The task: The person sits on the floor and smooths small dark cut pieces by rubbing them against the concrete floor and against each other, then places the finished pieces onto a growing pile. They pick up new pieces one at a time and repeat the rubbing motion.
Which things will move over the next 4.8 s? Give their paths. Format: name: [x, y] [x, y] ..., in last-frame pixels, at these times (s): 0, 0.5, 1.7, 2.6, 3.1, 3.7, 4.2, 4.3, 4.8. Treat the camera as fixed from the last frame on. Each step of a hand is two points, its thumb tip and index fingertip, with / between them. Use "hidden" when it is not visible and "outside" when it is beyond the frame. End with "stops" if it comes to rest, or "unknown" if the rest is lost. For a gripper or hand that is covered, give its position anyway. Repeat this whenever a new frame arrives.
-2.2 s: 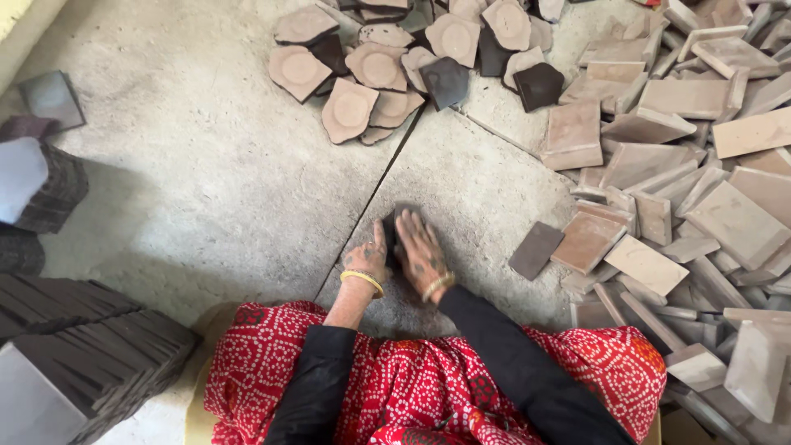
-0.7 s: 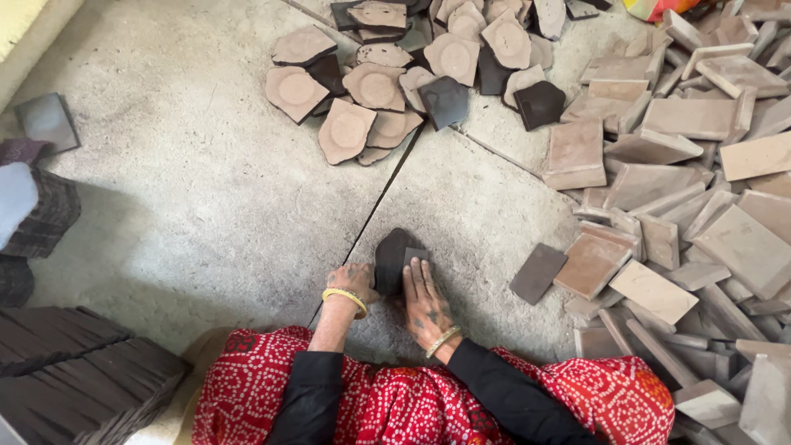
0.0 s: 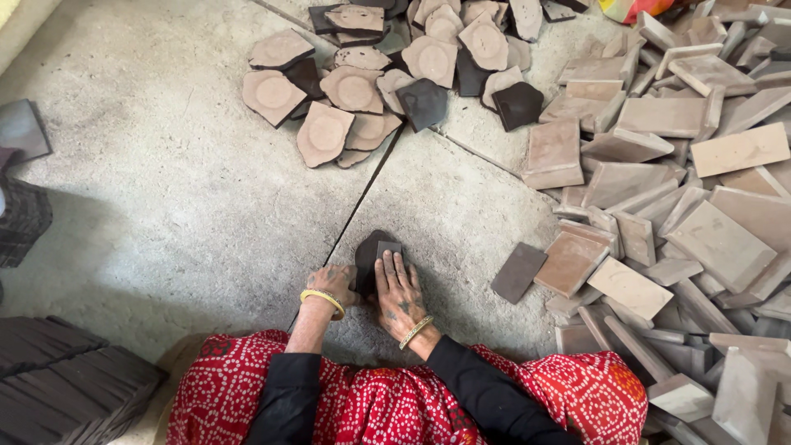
small grey rectangular rubbing piece: [389, 257] [398, 246] [380, 237] [404, 247] [398, 231] [377, 259] [382, 240] [393, 224] [391, 227]
left hand: [356, 298]/[348, 284] [369, 294]/[356, 273] [366, 297]/[347, 280] [371, 294]/[360, 275] [339, 249]/[336, 243] [298, 230]/[290, 223] [377, 286]/[363, 272] [375, 287]/[363, 270] [362, 280]/[365, 268]
right hand: [384, 295]/[383, 259] [383, 280]/[388, 248] [390, 266]/[371, 239] [399, 276]/[399, 244] [383, 266]/[388, 232] [373, 284]/[367, 253] [379, 271]/[376, 239] [381, 261]/[385, 229] [375, 260]/[381, 227]

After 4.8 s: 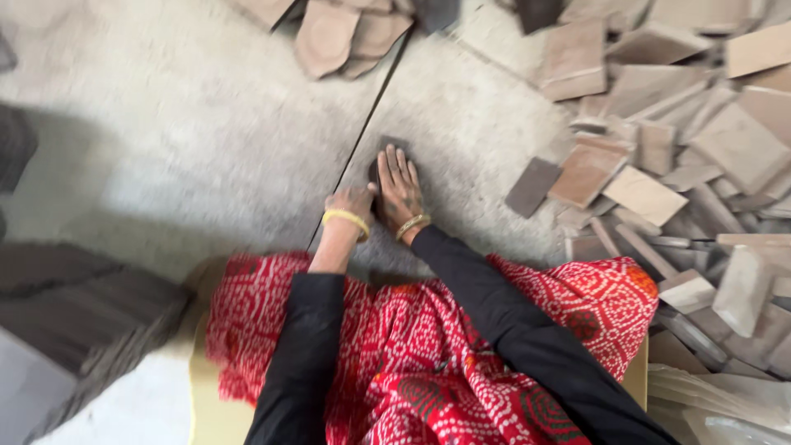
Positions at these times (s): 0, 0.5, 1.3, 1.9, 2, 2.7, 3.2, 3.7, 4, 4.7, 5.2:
small grey rectangular rubbing piece: [393, 152] [418, 178] [404, 162] [385, 168] [384, 198] [396, 154] [390, 174] [419, 180] [394, 200] [400, 189] [386, 186]
left hand: [364, 209]/[366, 198] [368, 218]/[369, 207] [370, 215]/[370, 204] [274, 145]/[274, 140] [250, 135]/[252, 133] [226, 137]/[227, 134] [194, 139]/[200, 140] [192, 140]/[196, 143] [197, 140]/[201, 135] [202, 136]/[209, 134] [228, 135]/[233, 134]
right hand: [377, 187]/[383, 151] [399, 201]/[407, 165] [393, 193]/[395, 159] [382, 204]/[375, 172] [384, 227]/[376, 195] [383, 185]/[388, 151] [373, 192]/[381, 157] [399, 207]/[410, 174] [386, 227]/[385, 189] [388, 227]/[389, 192] [378, 213]/[379, 178]

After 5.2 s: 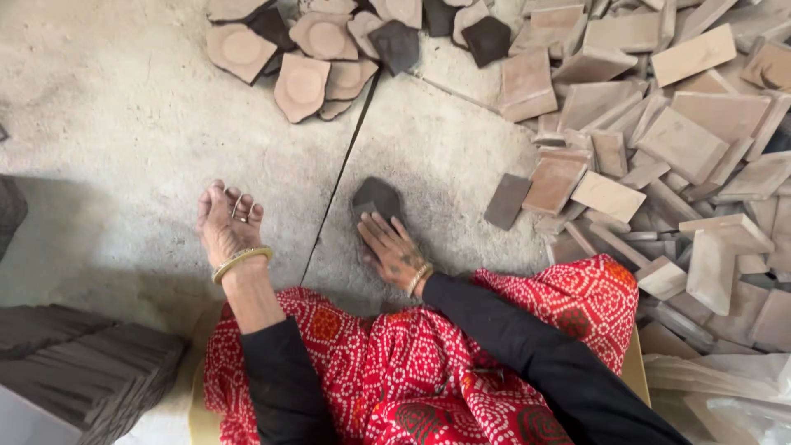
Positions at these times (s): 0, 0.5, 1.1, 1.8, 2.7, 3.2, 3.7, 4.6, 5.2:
dark pointed arch-shaped tile: [377, 208] [377, 208] [377, 208] [377, 208] [377, 208] [377, 208] [377, 208] [369, 226] [379, 231]
small grey rectangular rubbing piece: [368, 219] [366, 217] [391, 197] [373, 188] [373, 204] [390, 208] [390, 254] [366, 262] [389, 244]
left hand: [212, 186]/[217, 185] [219, 183]/[226, 183] [232, 182]/[239, 181] [194, 193]/[203, 191] [208, 188]/[216, 184] [225, 177]/[229, 175] [308, 205]/[308, 178] [351, 226]/[332, 206] [362, 254]/[346, 247]
right hand: [364, 245]/[361, 211] [366, 245]/[356, 214] [382, 234]/[387, 203] [370, 236]/[365, 203] [368, 232]/[365, 200] [384, 235]/[383, 204] [402, 270]/[392, 249] [369, 273]/[363, 257] [385, 269]/[382, 242]

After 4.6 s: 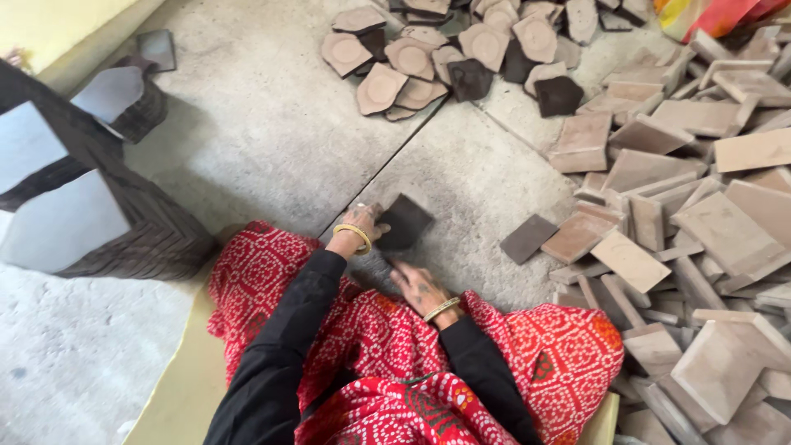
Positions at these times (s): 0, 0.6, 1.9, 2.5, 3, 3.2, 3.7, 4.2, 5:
dark pointed arch-shaped tile: [403, 222] [412, 232] [415, 237] [416, 239] [418, 239] stops
small grey rectangular rubbing piece: [394, 263] [420, 255] [437, 216] [435, 226] [439, 225] [439, 225] [441, 231] [422, 245] [425, 240]
left hand: [393, 229]/[385, 208] [395, 257]/[384, 247] [407, 265]/[392, 234] [404, 269]/[389, 249] [405, 268]/[392, 250] [407, 269]/[395, 251] [361, 225]/[352, 215] [366, 206]/[355, 198] [383, 251]/[380, 212]
right hand: [392, 272]/[393, 258] [408, 276]/[415, 252] [417, 239]/[426, 212] [413, 249]/[427, 220] [417, 250]/[434, 222] [414, 250]/[430, 221] [417, 253]/[434, 225] [414, 274]/[416, 241] [414, 270]/[418, 237]

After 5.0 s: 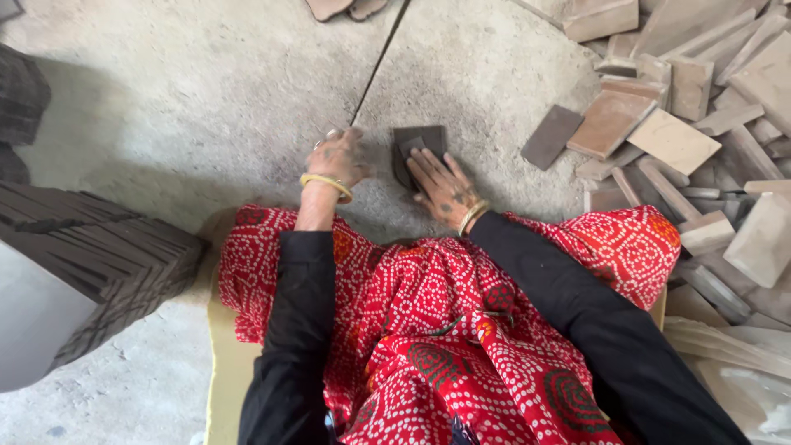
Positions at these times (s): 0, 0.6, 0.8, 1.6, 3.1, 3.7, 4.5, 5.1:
small grey rectangular rubbing piece: [417, 153] [413, 155] [405, 156] [397, 143] [391, 145] [436, 139] [406, 123] [401, 165]
left hand: [374, 177]/[358, 133] [403, 181]/[401, 106] [394, 184]/[388, 108] [233, 86]/[229, 80] [233, 80]/[235, 78] [244, 86]/[243, 83] [251, 85]/[253, 84] [259, 90]/[261, 89]
right hand: [412, 189]/[408, 151] [409, 189]/[405, 156] [402, 189]/[399, 152] [391, 178]/[391, 139] [389, 171]/[386, 138] [416, 170]/[428, 136] [397, 165]/[395, 131] [401, 202]/[390, 167]

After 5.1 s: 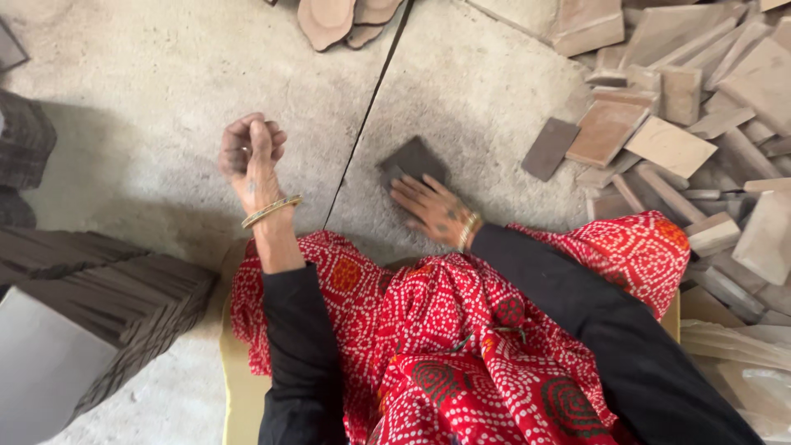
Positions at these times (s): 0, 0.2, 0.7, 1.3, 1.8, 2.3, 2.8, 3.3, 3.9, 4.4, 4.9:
small grey rectangular rubbing piece: [399, 184] [398, 179] [420, 180] [436, 149] [418, 136] [390, 170] [403, 167] [428, 208] [421, 191] [403, 187] [422, 167]
left hand: [258, 121]/[259, 120] [270, 115]/[270, 114] [273, 115]/[274, 112] [280, 113]/[281, 109] [274, 118]/[274, 117] [288, 116]/[288, 114] [308, 116]/[307, 112] [400, 198]/[437, 153] [363, 210]/[348, 183] [371, 212]/[358, 194] [394, 201]/[377, 185]
right hand: [402, 220]/[389, 186] [401, 221]/[389, 186] [408, 220]/[414, 182] [411, 178]/[427, 146] [401, 179]/[405, 143] [396, 194]/[388, 162] [403, 195]/[402, 160] [431, 237]/[426, 208] [424, 226]/[422, 192] [404, 220]/[396, 187] [419, 197]/[420, 171]

